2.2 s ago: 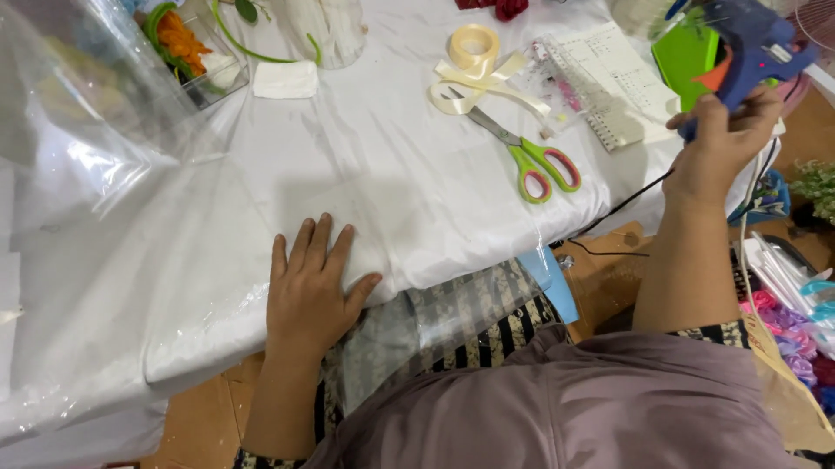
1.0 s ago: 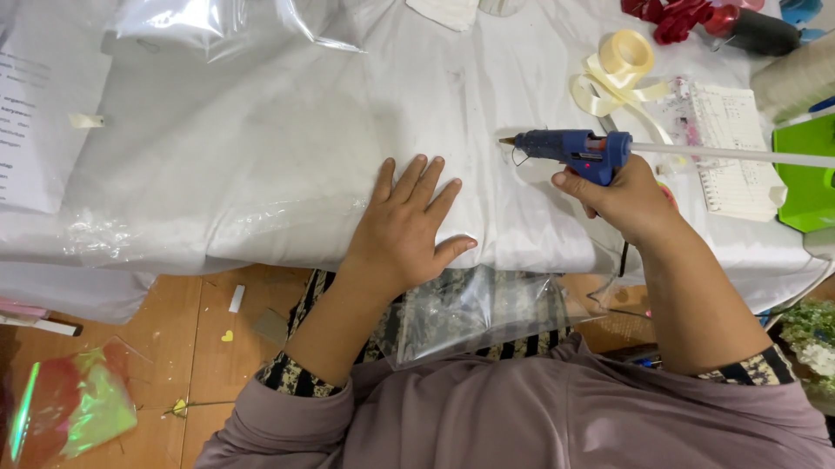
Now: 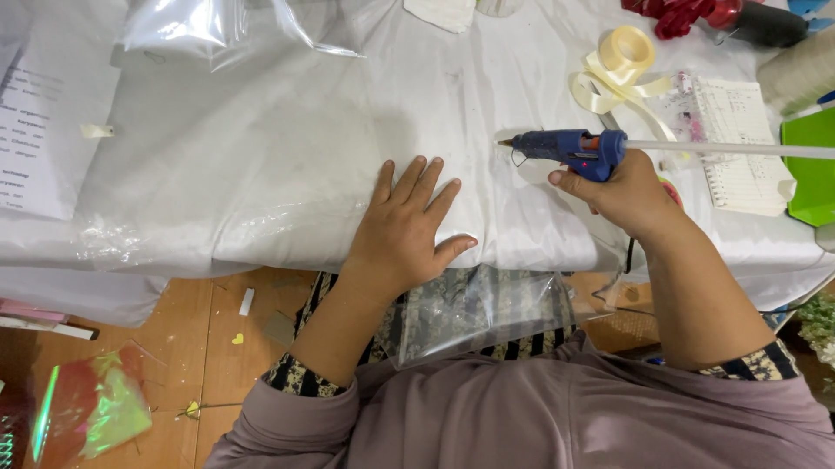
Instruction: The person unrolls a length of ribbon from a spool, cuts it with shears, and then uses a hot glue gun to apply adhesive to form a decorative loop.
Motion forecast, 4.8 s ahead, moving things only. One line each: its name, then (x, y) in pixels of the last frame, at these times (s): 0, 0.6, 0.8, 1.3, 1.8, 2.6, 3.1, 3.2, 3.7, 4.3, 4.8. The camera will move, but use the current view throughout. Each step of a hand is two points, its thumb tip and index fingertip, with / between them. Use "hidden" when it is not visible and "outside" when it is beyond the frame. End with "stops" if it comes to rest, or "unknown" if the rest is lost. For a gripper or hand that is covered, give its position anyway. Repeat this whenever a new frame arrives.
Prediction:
blue hot glue gun: (578, 149) (626, 147) (621, 150) (606, 157) (606, 153) (802, 115) (755, 139) (756, 140) (755, 151) (754, 167) (754, 167)
short cream ribbon strip: (646, 89) (646, 89) (646, 89) (646, 89) (646, 89) (646, 89) (646, 89) (646, 89) (646, 89) (691, 27) (567, 152)
left hand: (473, 241)/(456, 183) (472, 239)/(456, 183) (472, 238)/(456, 182) (471, 237)/(454, 182) (473, 239)/(456, 183) (474, 234)/(460, 176) (479, 231)/(468, 176) (481, 231)/(469, 175) (482, 230)/(469, 176) (471, 232)/(457, 180) (459, 221)/(443, 168)
right hand: (554, 177)/(569, 182) (597, 176)/(598, 177) (594, 177)/(600, 181) (578, 183)/(586, 174) (577, 179)/(588, 173) (763, 134)/(781, 152) (742, 139)/(766, 192) (736, 141)/(762, 199) (719, 108)/(712, 110) (687, 46)/(698, 44) (578, 168)/(570, 167)

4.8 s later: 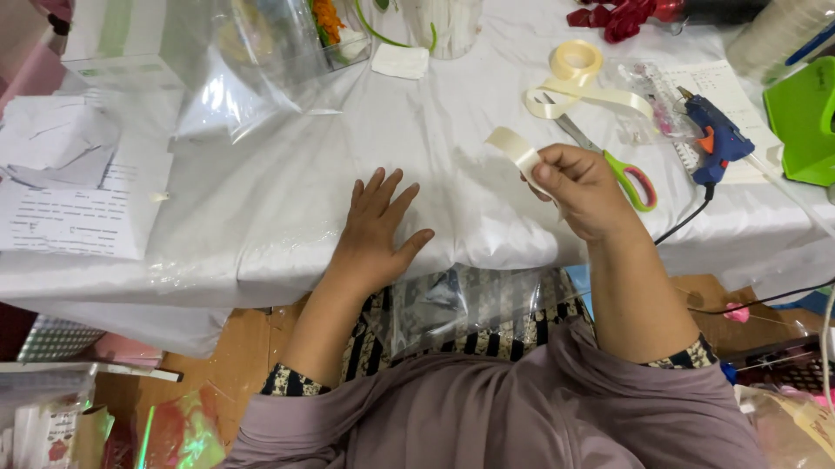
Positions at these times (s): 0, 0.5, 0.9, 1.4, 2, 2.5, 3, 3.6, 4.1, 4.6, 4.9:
short cream ribbon strip: (522, 155) (498, 254) (501, 229) (495, 156) (482, 138) (474, 138) (471, 143) stops
left hand: (433, 231)/(415, 188) (464, 235)/(488, 220) (480, 244)/(482, 240) (479, 189)/(482, 187) (472, 154)/(469, 153) (465, 152)/(457, 144) (462, 157)/(454, 152) (462, 159)/(452, 155) (463, 153)/(448, 138) (456, 145)/(460, 145) (485, 192)/(456, 169)
right hand: (536, 167)/(531, 169) (509, 250)/(508, 261) (529, 226)/(521, 232) (511, 169)/(512, 163) (498, 158)/(501, 156) (488, 162)/(495, 161) (488, 160)/(493, 158) (491, 160)/(502, 140) (506, 184)/(478, 174) (514, 181)/(486, 161) (510, 183)/(483, 163)

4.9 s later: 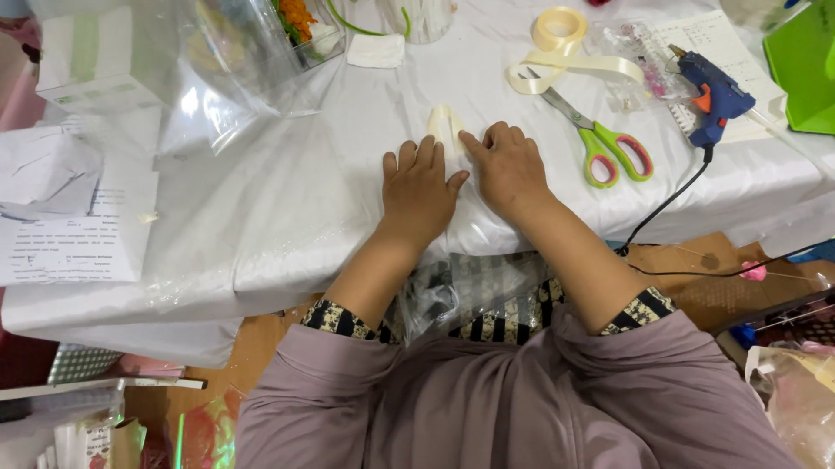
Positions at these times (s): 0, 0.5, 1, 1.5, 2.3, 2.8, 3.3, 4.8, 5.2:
left hand: (465, 168)/(436, 149) (469, 173)/(436, 146) (467, 175)/(440, 149) (466, 180)/(449, 129) (463, 182)/(443, 128) (446, 187)/(418, 151) (439, 184)/(425, 155) (438, 184)/(418, 157) (438, 186)/(417, 158)
right hand: (492, 157)/(463, 139) (490, 159)/(460, 139) (492, 162)/(458, 146) (491, 166)/(463, 115) (490, 163)/(458, 124) (473, 169)/(441, 160) (471, 155)/(445, 152) (466, 160)/(437, 145) (459, 159)/(437, 147)

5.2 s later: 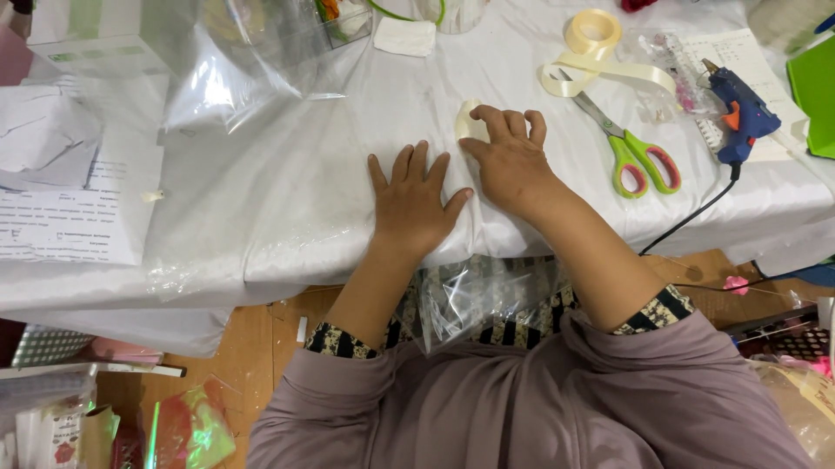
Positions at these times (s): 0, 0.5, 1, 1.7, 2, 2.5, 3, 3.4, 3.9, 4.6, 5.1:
short cream ribbon strip: (468, 119) (477, 129) (477, 129) (477, 129) (470, 124) (410, 121) (545, 139) outside outside outside (499, 140)
clear plastic bag: (483, 242) (483, 242) (483, 242) (483, 242) (479, 248) (474, 250) (545, 288) (614, 260) (575, 240) (496, 211) (495, 262)
left hand: (467, 188)/(443, 156) (468, 189)/(443, 159) (469, 191)/(446, 160) (473, 193)/(447, 157) (454, 188)/(452, 149) (420, 200)/(398, 170) (588, 356)/(575, 295) (502, 242)/(408, 148) (436, 210)/(442, 199) (379, 187)/(330, 143) (422, 262)/(389, 209)
right hand: (487, 160)/(464, 146) (517, 147)/(494, 132) (521, 143)/(498, 135) (519, 182)/(501, 163) (510, 244)/(499, 232) (453, 378)/(477, 290) (521, 373)/(637, 281) (759, 314)/outside outside/(808, 107) (607, 228)/(648, 154) (609, 283)/(662, 212)

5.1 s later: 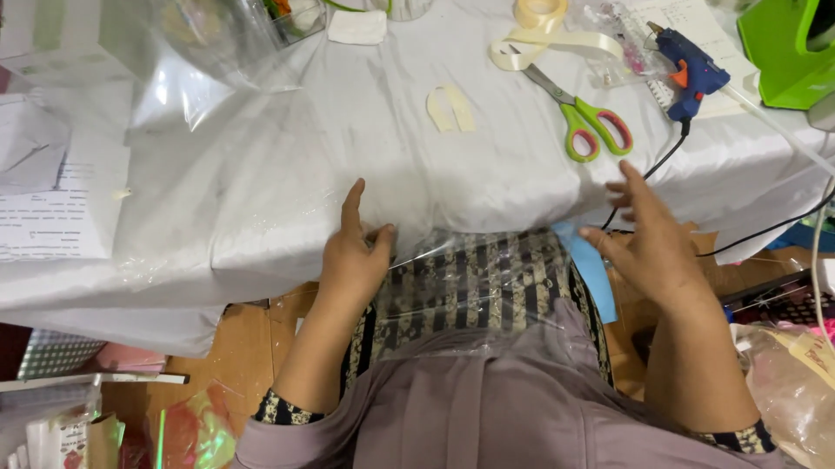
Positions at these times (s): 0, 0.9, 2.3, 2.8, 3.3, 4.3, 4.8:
short cream ribbon strip: (577, 39) (577, 39) (577, 39) (577, 39) (577, 39) (482, 118) (482, 179)
left hand: (395, 229)/(362, 183) (470, 167)/(449, 137) (456, 169)/(445, 148) (460, 171)/(450, 146) (457, 165)/(442, 129) (450, 149)/(442, 116) (449, 169)/(459, 160)
right hand: (580, 239)/(625, 166) (476, 157)/(477, 136) (479, 163)/(477, 140) (486, 163)/(482, 137) (591, 75)/(592, 54) (477, 116)/(479, 125) (682, 86)/(710, 113)

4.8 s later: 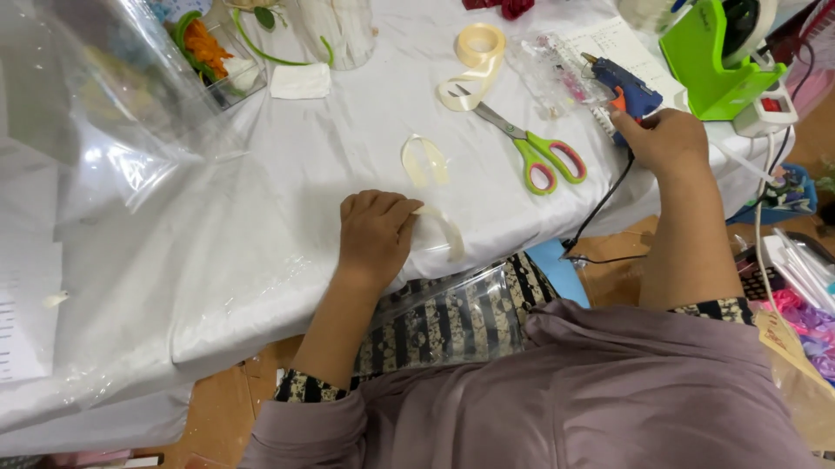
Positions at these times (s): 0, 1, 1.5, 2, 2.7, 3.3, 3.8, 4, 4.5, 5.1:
blue hot glue gun: (630, 92) (510, 119) (450, 150) (454, 159) (456, 159) (483, 142) (483, 148) (489, 149) (496, 145) (633, 67)
short cream ribbon strip: (442, 221) (427, 238) stops
left hand: (408, 213)/(417, 204) (388, 230)/(399, 218) (389, 230)/(397, 224) (390, 230)/(398, 223) stops
right hand: (615, 109)/(643, 131) (504, 176)/(497, 159) (446, 182)/(465, 191) (458, 193)/(475, 200) (461, 191)/(474, 191) (468, 177)/(486, 182) (485, 185)/(499, 188) (491, 182)/(505, 186) (492, 177)/(506, 178) (629, 87)/(623, 101)

